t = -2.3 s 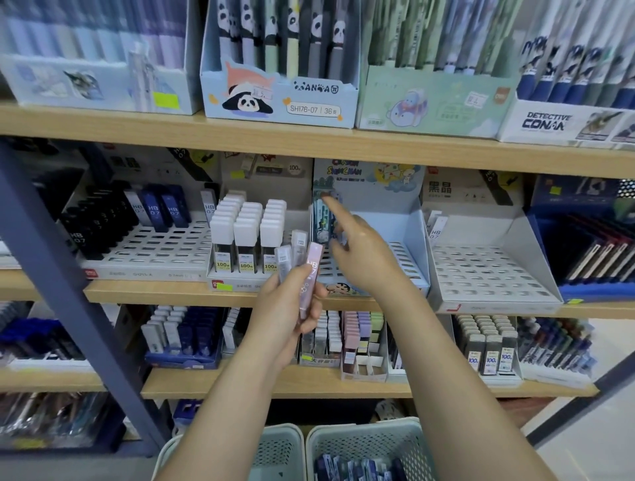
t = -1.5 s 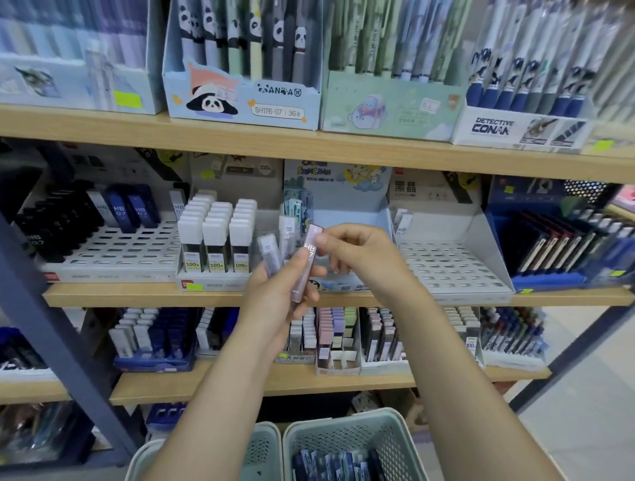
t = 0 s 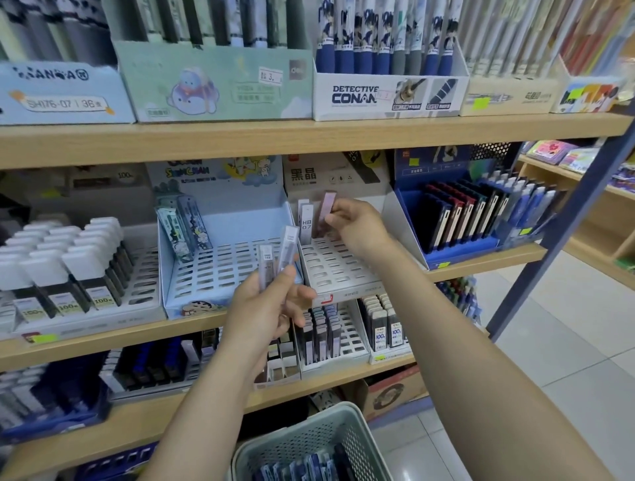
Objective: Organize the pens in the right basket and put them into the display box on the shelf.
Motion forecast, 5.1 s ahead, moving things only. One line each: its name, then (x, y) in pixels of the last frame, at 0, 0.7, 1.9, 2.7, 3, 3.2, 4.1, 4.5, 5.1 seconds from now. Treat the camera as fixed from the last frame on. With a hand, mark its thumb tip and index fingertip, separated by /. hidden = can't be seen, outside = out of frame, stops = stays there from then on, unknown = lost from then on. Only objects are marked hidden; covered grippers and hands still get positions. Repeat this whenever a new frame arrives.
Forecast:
white HB lead refill case: (288, 250) (275, 247) (323, 223) (309, 225) stops
white HB lead refill case: (266, 267) (248, 268) (275, 259) (285, 255) (292, 246) (299, 233) (306, 252) (291, 245) (314, 223)
left hand: (290, 267)/(297, 260) (284, 262)/(283, 264) (278, 265)/(279, 277) (284, 264)/(292, 269) (287, 260)/(293, 270) (292, 251)/(296, 266) (287, 252)/(287, 243) (284, 243)/(281, 230) (325, 278)/(303, 234)
right hand: (330, 216)/(320, 216) (299, 221)/(302, 240) (324, 226)/(320, 222) (311, 230)/(311, 236) (319, 223)/(319, 231) (308, 231)/(306, 241) (308, 232)/(300, 259) (299, 251)/(294, 253) (313, 232)/(313, 224)

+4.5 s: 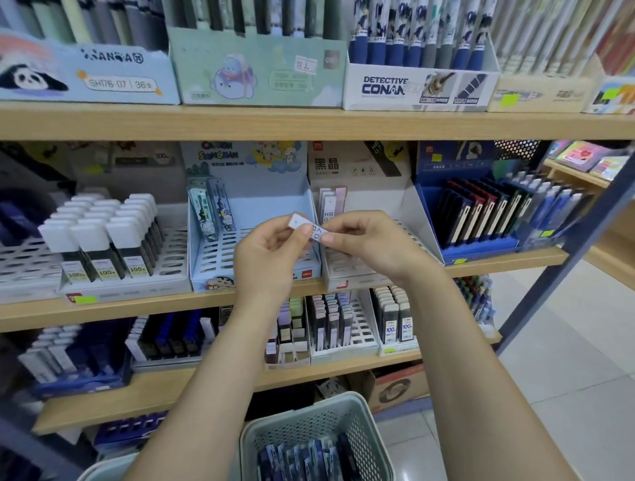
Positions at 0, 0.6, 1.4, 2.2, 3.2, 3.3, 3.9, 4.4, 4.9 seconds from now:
white HB lead refill case: (312, 230) (336, 212) (332, 220) hidden hidden hidden hidden hidden hidden
dark blue HB lead refill case: hidden hidden hidden hidden hidden hidden (267, 474) (267, 471) (285, 449)
left hand: (305, 227)/(303, 214) (342, 264)/(323, 221) (343, 264)/(322, 218) outside/(250, 439) outside/(240, 443) outside/(240, 444) outside/(241, 444) outside/(241, 444) (291, 445)/(293, 447)
right hand: (319, 236)/(315, 238) (333, 220)/(334, 212) (326, 223)/(333, 225) (294, 455)/(311, 459) (265, 476)/(291, 467) (263, 477)/(293, 467) (258, 479)/(287, 466) (259, 476)/(289, 466) (281, 465)/(280, 462)

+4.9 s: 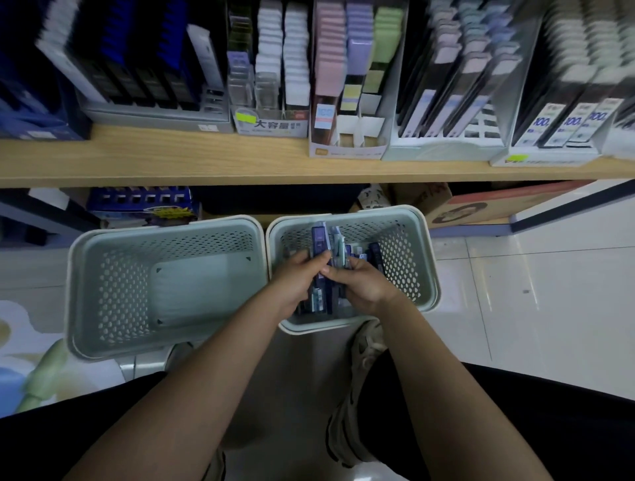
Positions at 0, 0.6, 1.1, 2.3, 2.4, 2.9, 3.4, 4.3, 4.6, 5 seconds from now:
blue cartoon lead refill case: (335, 250) (356, 240) (340, 246) hidden hidden hidden hidden hidden hidden hidden
green cartoon lead refill case: (342, 252) (368, 248) (362, 249) hidden hidden hidden hidden hidden hidden hidden
dark blue HB lead refill case: hidden (341, 279) (324, 272) hidden hidden hidden hidden hidden hidden hidden
dark blue HB lead refill case: (320, 253) (325, 258) (306, 256) hidden hidden hidden hidden hidden hidden hidden
left hand: (329, 251)/(330, 252) (340, 258)/(331, 254) (332, 269)/(337, 269) unknown
right hand: (316, 269)/(312, 263) (342, 259)/(335, 255) (338, 256)/(337, 260) unknown

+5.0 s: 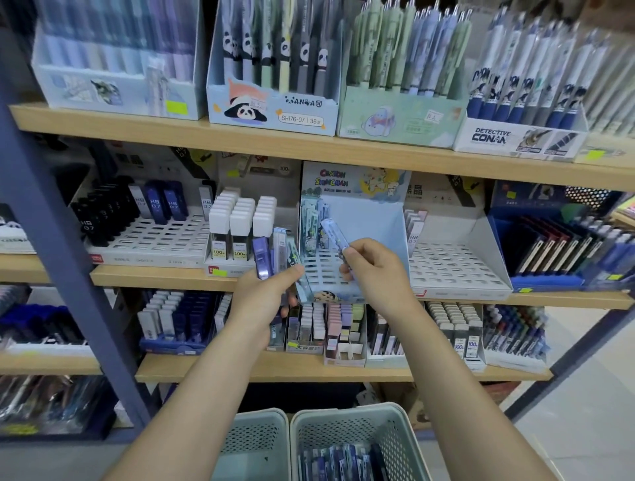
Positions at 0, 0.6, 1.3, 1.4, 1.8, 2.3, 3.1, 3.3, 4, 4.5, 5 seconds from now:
blue cartoon lead refill case: (337, 241) (335, 221) (328, 231) (328, 229) (325, 226) (325, 220) stops
green cartoon lead refill case: (298, 270) (302, 269) (305, 272) (305, 273) (307, 273) (319, 259) (326, 230) (324, 231) (313, 234) stops
blue cartoon lead refill case: (284, 237) (291, 235) (293, 237) (293, 237) (296, 236) hidden hidden hidden hidden (315, 251) (328, 240)
white HB lead refill case: (280, 251) (286, 254) (290, 257) (290, 257) (292, 256) (302, 251) (280, 255) (283, 255) (286, 259) (300, 258) (294, 255)
dark blue HB lead refill case: (262, 259) (268, 256) (271, 259) (271, 260) (271, 259) (279, 252) (260, 261) (264, 262) (266, 265) (283, 256) (276, 256)
left hand: (303, 263)/(293, 269) (305, 264)/(298, 269) (309, 267)/(300, 274) (309, 267)/(301, 274) (310, 266)/(303, 273) (320, 263)/(309, 267) (296, 265)/(292, 281) (299, 266)/(294, 281) (302, 275)/(299, 279) (318, 269)/(321, 267) (312, 266)/(313, 270)
right hand: (349, 248)/(343, 260) (336, 230)/(336, 229) (331, 238)/(334, 250) (328, 239)/(331, 249) (327, 236)/(335, 243) (320, 243)/(322, 251) (325, 237)/(327, 246) (323, 237)/(326, 249) (312, 244)/(323, 260) (314, 239)/(315, 249) (327, 241)/(317, 244)

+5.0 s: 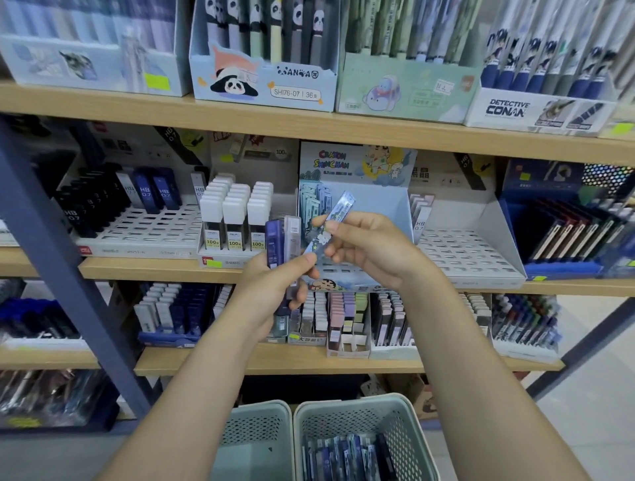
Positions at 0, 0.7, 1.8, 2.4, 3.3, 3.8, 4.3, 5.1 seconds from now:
blue cartoon lead refill case: (328, 227) (343, 217) (323, 222) (329, 210) stops
white HB lead refill case: (292, 244) (294, 245) (300, 245) (335, 236) (494, 233) (479, 232) (495, 239) (496, 229)
dark blue HB lead refill case: (281, 244) (282, 249) hidden hidden (414, 254) (397, 252) (407, 247) (413, 248)
dark blue HB lead refill case: (273, 245) (276, 248) (275, 250) (302, 238) (390, 243) (380, 240) (389, 245) (396, 245)
left hand: (311, 255)/(312, 259) (310, 252)/(305, 261) (310, 253)/(306, 262) (339, 251)/(334, 257) (426, 258)/(426, 263) (410, 257)/(410, 255) (416, 257)/(407, 262) (413, 269)/(412, 271)
right hand: (327, 228)/(316, 231) (349, 219)/(344, 227) (327, 226)/(327, 227) (319, 228)/(336, 247) (447, 234)/(445, 240) (450, 224)/(445, 229) (459, 228)/(455, 236) (458, 229)/(453, 231)

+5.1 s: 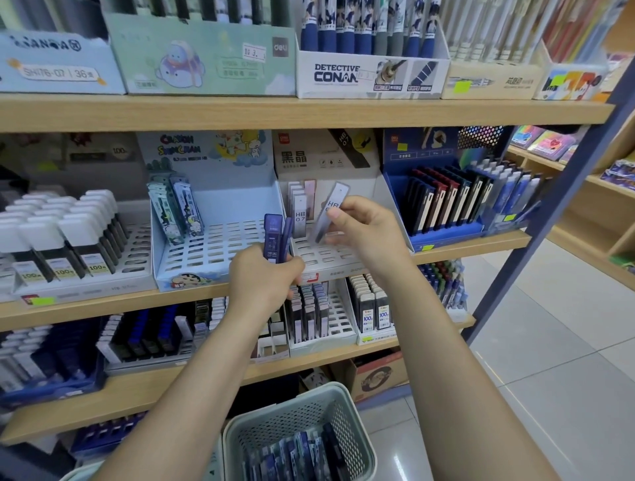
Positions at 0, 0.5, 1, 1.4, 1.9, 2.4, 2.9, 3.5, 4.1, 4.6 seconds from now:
white HB lead refill case: (328, 212) (316, 221) (303, 228) (301, 213) stops
dark blue HB lead refill case: (286, 240) (282, 249) (280, 248) (293, 241) (340, 207) (341, 199) (332, 200) stops
dark blue HB lead refill case: (272, 239) (265, 248) (263, 248) (273, 241) (274, 239) (276, 230) (282, 232) (301, 251) (355, 197) (342, 203)
green cartoon lead refill case: hidden hidden hidden (270, 317) (287, 247) (280, 289) (277, 290) (280, 255) (279, 263) (269, 247)
left hand: (295, 262)/(293, 265) (300, 264)/(294, 274) (301, 260)/(295, 270) (310, 254)/(306, 266) (304, 240)/(301, 266) (289, 221)/(304, 253) (289, 231)/(304, 248) (312, 244)/(307, 256) (299, 254)/(307, 240) (285, 229)/(298, 220)
right hand: (331, 212)/(324, 215) (321, 223)/(314, 219) (306, 231)/(314, 239) (295, 235)/(303, 241) (343, 206)/(338, 210) (347, 198)/(340, 194) (336, 199)/(327, 201) (302, 229)/(310, 234) (358, 195)/(351, 193) (349, 200)/(339, 196)

